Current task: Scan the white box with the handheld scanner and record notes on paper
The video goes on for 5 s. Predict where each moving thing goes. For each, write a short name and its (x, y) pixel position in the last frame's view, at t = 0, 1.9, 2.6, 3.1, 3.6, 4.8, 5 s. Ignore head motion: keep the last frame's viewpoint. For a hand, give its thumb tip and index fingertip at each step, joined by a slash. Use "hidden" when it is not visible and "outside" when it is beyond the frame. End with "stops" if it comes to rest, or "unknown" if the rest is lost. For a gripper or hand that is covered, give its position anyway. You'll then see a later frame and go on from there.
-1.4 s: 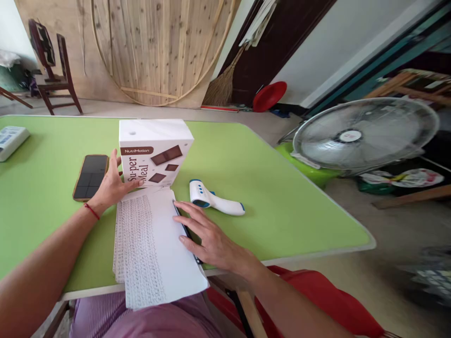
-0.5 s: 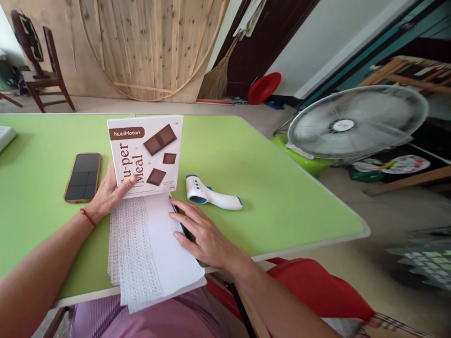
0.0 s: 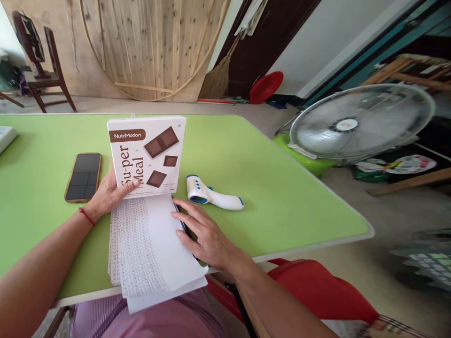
white NutriMotion Super Meal box: (147, 158) (157, 161) (153, 162) (150, 162) (155, 161) stops
white and blue handheld scanner: (211, 195) (211, 195) (220, 143) (244, 104) (172, 211) stops
right hand: (179, 229)/(170, 216) (206, 203)/(201, 185) (207, 152)/(194, 154) (198, 153)/(198, 134) (161, 221)/(163, 218) (156, 214)/(156, 211) (157, 215)/(155, 209)

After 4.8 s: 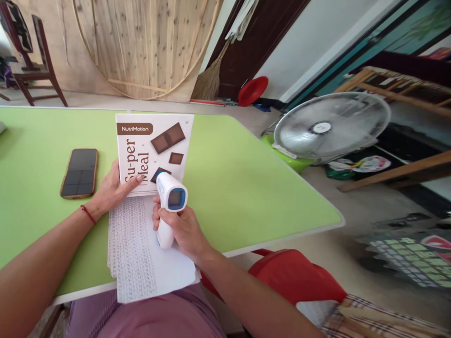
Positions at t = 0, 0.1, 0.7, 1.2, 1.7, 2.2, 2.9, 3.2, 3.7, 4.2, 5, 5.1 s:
white NutriMotion Super Meal box: (153, 155) (152, 155) (144, 148) (147, 151) stops
white and blue handheld scanner: (169, 205) (169, 204) (171, 230) (203, 194) (204, 179) stops
black pen: (185, 222) (185, 222) (185, 222) (185, 222) (185, 222) (192, 187) (176, 187) (173, 185) (172, 185) (171, 186) (176, 185) (177, 185)
left hand: (143, 176)/(135, 163) (142, 176)/(135, 164) (136, 170)/(126, 153) (150, 184)/(133, 166) (172, 244)/(161, 208) (172, 243)/(162, 206) (176, 245)/(164, 205) (175, 247)/(163, 203) stops
right hand: (154, 209)/(154, 206) (156, 209)/(152, 204) (169, 247)/(165, 217) (201, 205)/(202, 186) (204, 185)/(203, 174) (199, 193)/(193, 189) (163, 187)/(154, 185) (155, 188)/(156, 189) (156, 188)/(157, 192) (155, 189)/(157, 192) (159, 185)/(160, 190) (159, 185)/(161, 190)

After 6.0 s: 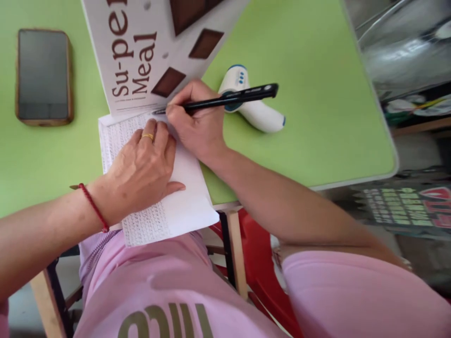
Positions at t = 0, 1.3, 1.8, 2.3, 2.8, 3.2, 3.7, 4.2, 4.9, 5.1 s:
white NutriMotion Super Meal box: (161, 42) (161, 42) (161, 42) (161, 42) (161, 42) (161, 42) (161, 42) (160, 15) (179, 26) (185, 29)
black pen: (217, 100) (211, 104) (207, 107) (209, 105) (206, 107) (233, 100) (180, 147) (172, 133) (173, 143) (173, 143)
left hand: (178, 182)/(167, 141) (174, 185)/(162, 145) (175, 185)/(163, 147) (174, 184)/(162, 146) (175, 185)/(163, 146) (175, 185)/(161, 148) (141, 106)/(144, 117) (141, 95)/(107, 33) (151, 83)/(126, 56) (154, 89)/(127, 45)
right hand: (169, 106)/(173, 115) (169, 109)/(171, 117) (170, 110)/(169, 118) (171, 109)/(170, 118) (169, 110)/(169, 119) (183, 106)/(182, 111) (204, 142)/(193, 143) (173, 171)/(173, 149) (171, 172)/(172, 157) (170, 172)/(172, 157)

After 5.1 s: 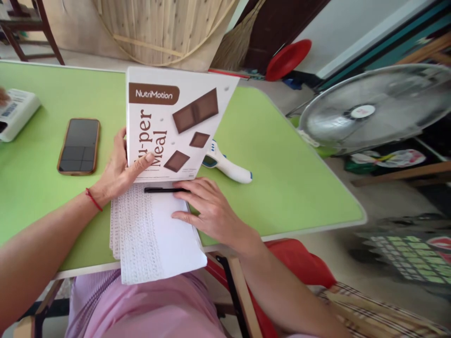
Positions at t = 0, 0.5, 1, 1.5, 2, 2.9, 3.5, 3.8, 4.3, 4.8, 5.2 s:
white NutriMotion Super Meal box: (176, 124) (173, 125) (170, 124) (171, 122) (170, 122) (170, 123) (180, 130) (181, 128) (163, 118) (164, 113) (164, 113)
white and blue handheld scanner: (223, 162) (217, 160) (204, 194) (188, 188) (190, 188) (186, 189) (222, 169) (224, 175) stops
black pen: (171, 190) (171, 190) (171, 190) (171, 190) (171, 190) (171, 190) (171, 190) (171, 190) (167, 197) (166, 196) (178, 197)
left hand: (157, 156)/(141, 128) (151, 154)/(140, 124) (151, 151)/(145, 130) (153, 149)/(147, 129) (152, 149)/(147, 133) (152, 151)/(142, 130) (157, 160)/(143, 128) (157, 160)/(144, 129) (145, 151)/(131, 118) (140, 146)/(116, 110) (150, 188)/(154, 190)
right hand: (170, 212)/(172, 199) (209, 170)/(214, 159) (199, 205)/(182, 190) (172, 200)/(170, 197) (173, 198)/(171, 186) (170, 199)/(166, 185) (219, 176)/(220, 166) (208, 183)/(201, 179) (184, 193)/(178, 192) (183, 192)/(177, 193) (195, 191)/(190, 192)

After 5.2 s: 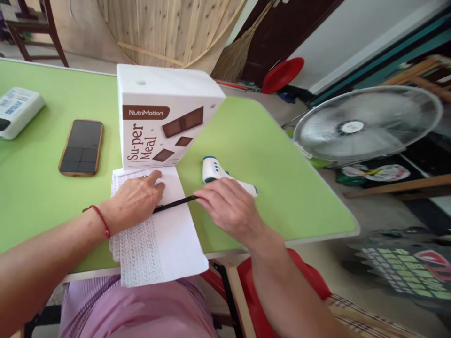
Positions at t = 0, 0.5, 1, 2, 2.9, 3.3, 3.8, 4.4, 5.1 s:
black pen: (180, 202) (221, 170) (192, 172) (191, 173) (192, 173) stops
left hand: (150, 192)/(154, 194) (175, 232)/(161, 194) (173, 233)/(155, 191) stops
right hand: (195, 196)/(190, 197) (181, 167)/(185, 167) (163, 170)/(165, 175) (163, 171)/(165, 177) (163, 170)/(165, 176) stops

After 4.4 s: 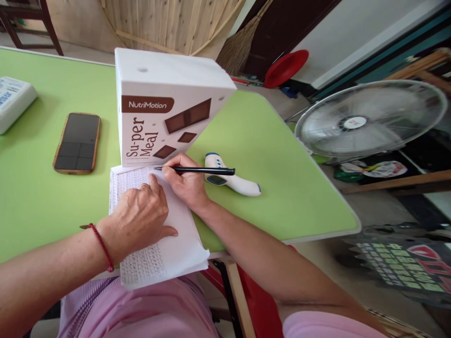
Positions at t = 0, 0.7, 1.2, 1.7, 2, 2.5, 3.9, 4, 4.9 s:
white NutriMotion Super Meal box: (168, 112) (168, 112) (168, 112) (165, 116) (159, 103) hidden (168, 143) (163, 144) (167, 142)
white and blue handheld scanner: (228, 179) (228, 179) (228, 179) (228, 179) (228, 179) (228, 179) (191, 229) (182, 223) (180, 215)
black pen: (195, 170) (196, 170) (187, 203) (169, 208) (160, 224) stops
left hand: (170, 230)/(152, 193) (171, 230)/(152, 194) (150, 198)/(147, 198) (148, 155)/(129, 119) (148, 144)/(124, 113) unknown
right hand: (166, 167)/(167, 172) (166, 166)/(168, 172) (204, 186)/(195, 190) (166, 222)/(164, 202) (163, 224)/(161, 200) (161, 225)/(161, 200) (177, 242)/(164, 221) (169, 237)/(161, 222) (162, 229)/(159, 222)

